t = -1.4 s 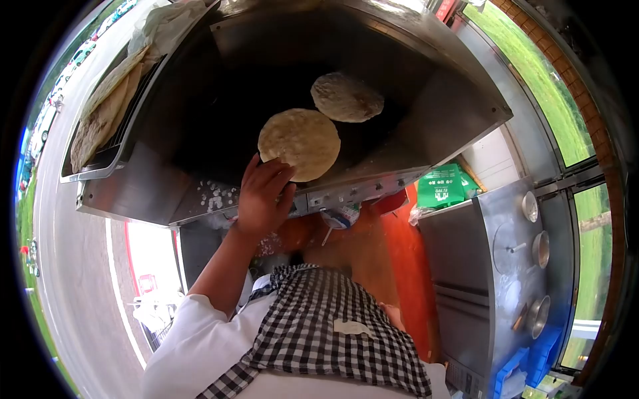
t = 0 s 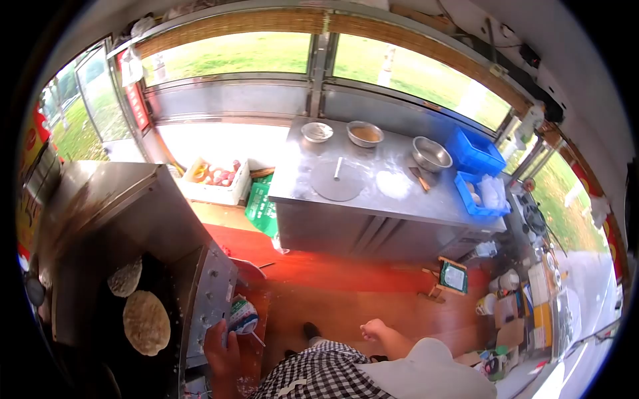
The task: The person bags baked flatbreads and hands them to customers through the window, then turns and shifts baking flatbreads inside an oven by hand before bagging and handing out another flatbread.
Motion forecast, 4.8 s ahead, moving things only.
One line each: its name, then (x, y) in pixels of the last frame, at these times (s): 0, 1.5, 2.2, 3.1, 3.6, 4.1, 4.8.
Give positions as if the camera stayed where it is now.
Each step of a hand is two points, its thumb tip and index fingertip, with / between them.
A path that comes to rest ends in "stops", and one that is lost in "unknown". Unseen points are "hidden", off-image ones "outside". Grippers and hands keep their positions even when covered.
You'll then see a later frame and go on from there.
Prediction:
left hand: (230, 335)/(224, 324) (406, 217)/(408, 205) (438, 188)/(438, 180) (494, 225)/(495, 224) (502, 281)/(503, 279) (513, 322)/(513, 323) (502, 397)/outside
right hand: (360, 327)/(362, 333) (428, 311)/(425, 315) (458, 295)/(458, 296) (433, 326)/(430, 324) (441, 353)/(437, 351) (465, 393)/(460, 393) outside

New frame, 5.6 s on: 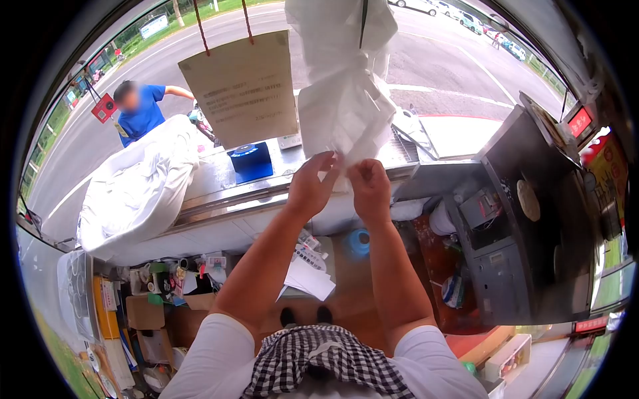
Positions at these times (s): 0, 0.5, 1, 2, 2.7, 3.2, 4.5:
thin clear plastic bag: (341, 135) (339, 155) (294, 242) (282, 292) (448, 296) (483, 254) (521, 205)
left hand: (336, 169)/(331, 157) (320, 194)/(310, 178) (276, 238)/(285, 228) (272, 248)/(271, 245) (452, 275)/(450, 277) (483, 237)/(482, 231) (498, 175)/(497, 183)
right hand: (352, 168)/(354, 164) (352, 196)/(356, 195) (322, 272)/(326, 259) (312, 288)/(315, 288) (460, 285)/(463, 289) (487, 257)/(488, 263) (546, 206)/(541, 199)

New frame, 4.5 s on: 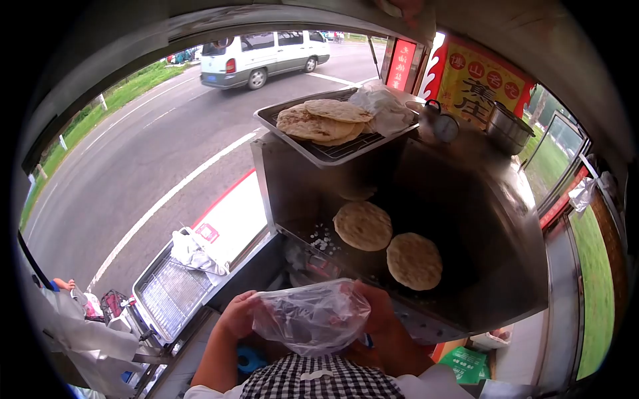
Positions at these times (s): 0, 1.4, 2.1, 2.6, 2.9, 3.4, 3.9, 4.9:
thin clear plastic bag: (310, 316) (372, 125) (317, 172) (246, 257) (215, 293) (194, 347) (206, 381) outside
golden baked flatbread: (337, 111) (337, 111) (318, 148) (259, 250) (234, 295) (226, 337) (237, 364) outside
left hand: (256, 294)/(266, 299) (370, 190)/(379, 203) (251, 182)/(263, 180) (189, 227)/(199, 228) (180, 253)/(190, 256) (199, 314)/(196, 313) (207, 356)/(194, 349) outside
right hand: (360, 282)/(338, 286) (368, 101)/(369, 102) (363, 143)/(354, 127) (283, 266)/(280, 251) (265, 269)/(266, 250) (221, 320)/(217, 314) (218, 345)/(215, 340) outside/(169, 394)

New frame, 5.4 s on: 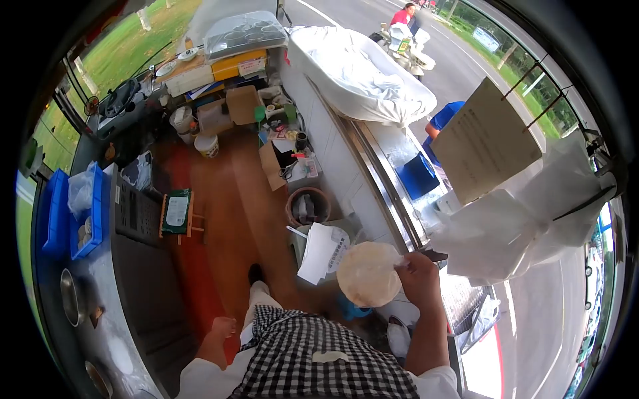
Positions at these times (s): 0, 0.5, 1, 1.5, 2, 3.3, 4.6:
thin clear plastic bag: (372, 273) (340, 176) (372, 115) (430, 75) (421, 96) stops
golden baked flatbread: (368, 274) (323, 163) (353, 109) (422, 70) (414, 90) hidden hidden
left hand: (235, 320)/(236, 325) (173, 230)/(175, 234) (191, 219)/(192, 222) (205, 173)/(206, 177) (198, 176)/(198, 181) (188, 180)/(185, 184) (227, 168)/(223, 170)
right hand: (401, 267)/(405, 260) (358, 148)/(363, 147) (392, 54)/(392, 56) (439, 56)/(442, 57) (430, 84)/(439, 85) (302, 172)/(308, 173) (271, 296)/(270, 299)

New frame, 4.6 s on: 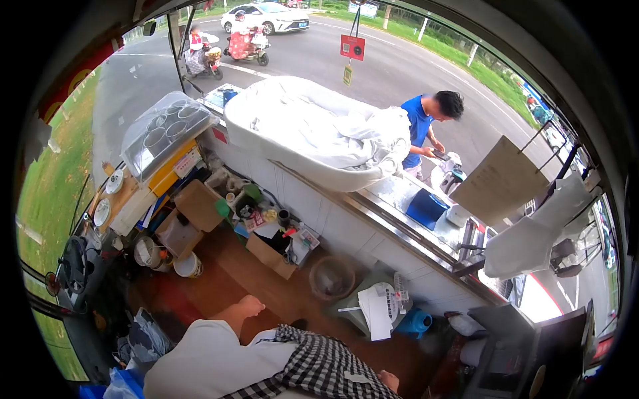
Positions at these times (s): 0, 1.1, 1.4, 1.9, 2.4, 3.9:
left hand: (264, 307)/(260, 311) (320, 307)/(314, 309) (321, 316)/(316, 318) (320, 301)/(315, 302) (312, 295)/(306, 295) (384, 354)/(379, 352)
right hand: (379, 374)/(379, 376) outside outside (388, 395)/(388, 397) (366, 396)/(365, 398) outside

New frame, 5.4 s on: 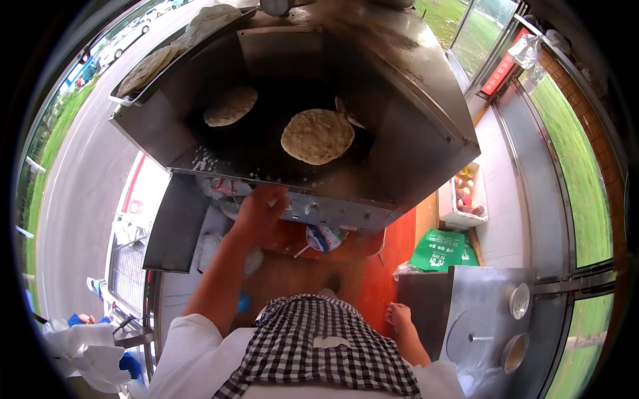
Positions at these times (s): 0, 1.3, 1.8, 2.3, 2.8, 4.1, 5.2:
round dimpled flatbread: (318, 137) (328, 128) (332, 123) (326, 109) stops
round dimpled flatbread: (231, 106) (231, 106) (231, 106) (231, 106) (232, 115) (218, 115) (254, 131)
left hand: (286, 200)/(284, 191) (345, 143)/(341, 125) (329, 138)/(327, 124) (294, 122)/(289, 106) (251, 144)/(247, 127) (192, 216)/(190, 206) (214, 271)/(211, 271)
right hand: (390, 304)/(390, 306) (371, 272)/(370, 274) (370, 270)/(370, 273) (373, 266)/(372, 270) (373, 266)/(372, 270) (247, 126)/(251, 123) (260, 109)/(270, 104)

